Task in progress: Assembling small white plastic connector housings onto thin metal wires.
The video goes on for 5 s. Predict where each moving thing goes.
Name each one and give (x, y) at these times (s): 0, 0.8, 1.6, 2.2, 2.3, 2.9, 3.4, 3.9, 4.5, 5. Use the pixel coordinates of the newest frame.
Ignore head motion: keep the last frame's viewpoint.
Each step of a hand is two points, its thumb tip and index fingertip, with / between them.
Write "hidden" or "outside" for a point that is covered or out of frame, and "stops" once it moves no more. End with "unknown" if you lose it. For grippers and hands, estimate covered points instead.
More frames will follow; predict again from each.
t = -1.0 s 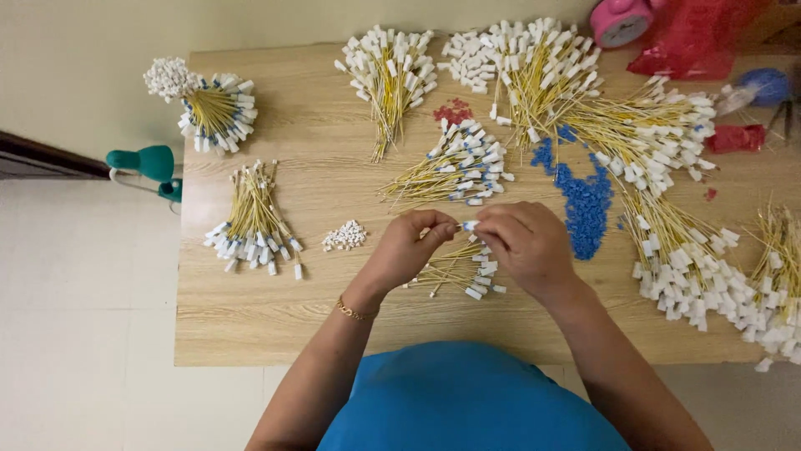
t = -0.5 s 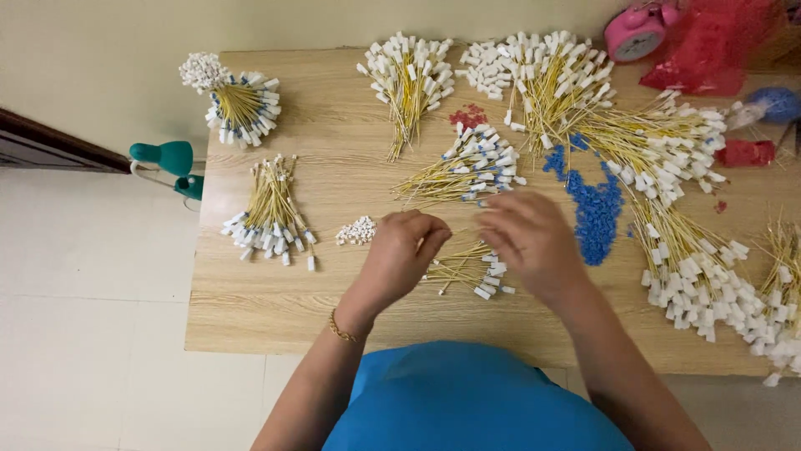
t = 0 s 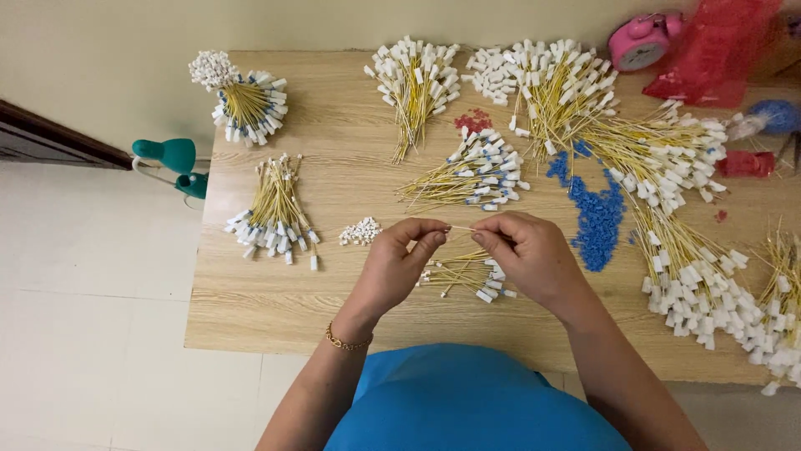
thin yellow wire with white and blue end: (476, 231) (485, 236) (484, 235) (483, 240) (487, 246) (486, 256) (487, 245) (492, 244) stops
small white connector housing: hidden hidden hidden hidden hidden (384, 236) (398, 231) (456, 239) stops
left hand: (441, 237)/(446, 230) (453, 234)/(455, 238) (447, 236)/(454, 231) (451, 241)/(454, 239) (453, 243)/(452, 241) (388, 240)/(383, 232) (404, 230)/(401, 232) (447, 242)/(454, 234) stops
right hand: (475, 237)/(478, 232) (465, 241)/(466, 231) (473, 237)/(470, 237) (467, 243)/(469, 242) (468, 246)/(470, 245) (467, 257)/(473, 260) (468, 247)/(470, 250) (475, 244)/(478, 246) stops

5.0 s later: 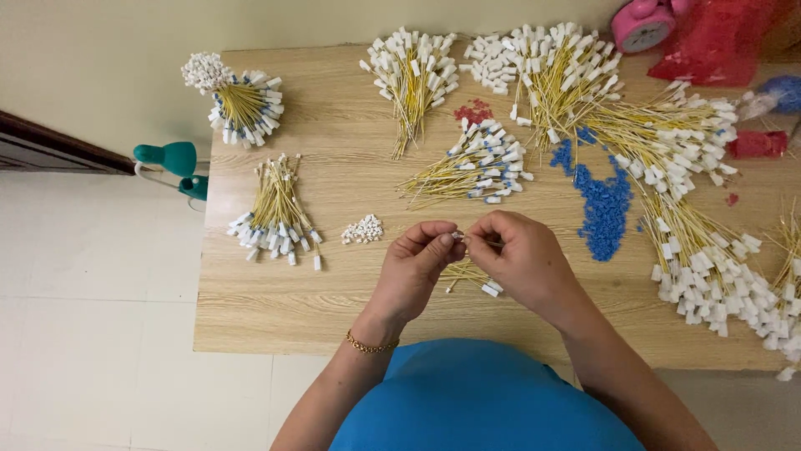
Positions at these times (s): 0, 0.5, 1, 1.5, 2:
thin yellow wire with white and blue end: (491, 242) (490, 240) (487, 238) (489, 240) (478, 229)
right hand: (469, 242)/(474, 239) (472, 240)/(475, 239) (470, 240)/(473, 236) (467, 244)/(470, 246) (465, 234)/(468, 222)

